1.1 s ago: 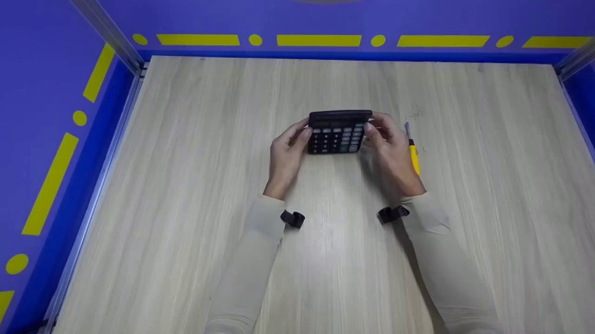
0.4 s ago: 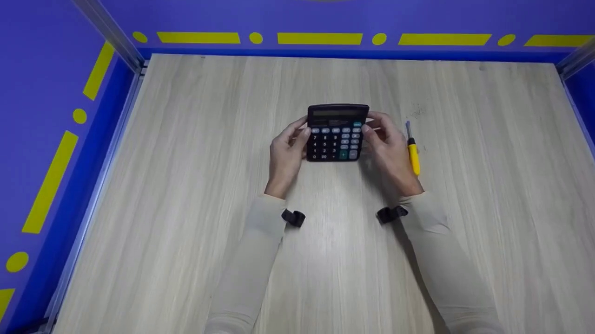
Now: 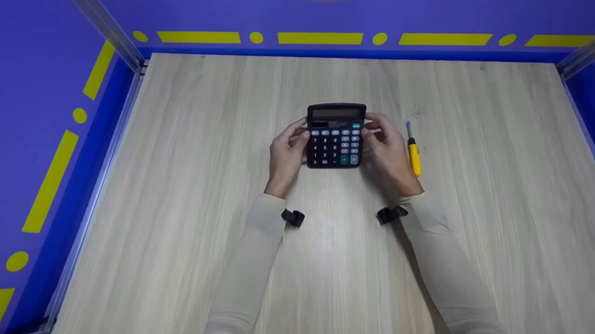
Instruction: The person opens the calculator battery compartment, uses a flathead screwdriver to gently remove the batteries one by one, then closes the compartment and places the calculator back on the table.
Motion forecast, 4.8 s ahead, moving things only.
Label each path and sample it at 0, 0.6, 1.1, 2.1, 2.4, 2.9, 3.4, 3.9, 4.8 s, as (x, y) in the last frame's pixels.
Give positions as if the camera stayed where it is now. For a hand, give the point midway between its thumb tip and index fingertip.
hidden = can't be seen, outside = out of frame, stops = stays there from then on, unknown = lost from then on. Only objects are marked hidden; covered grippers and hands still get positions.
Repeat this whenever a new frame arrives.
left hand: (310, 129) (311, 133) (312, 136) (312, 140) stops
right hand: (366, 126) (365, 131) (364, 134) (363, 139) (363, 139) stops

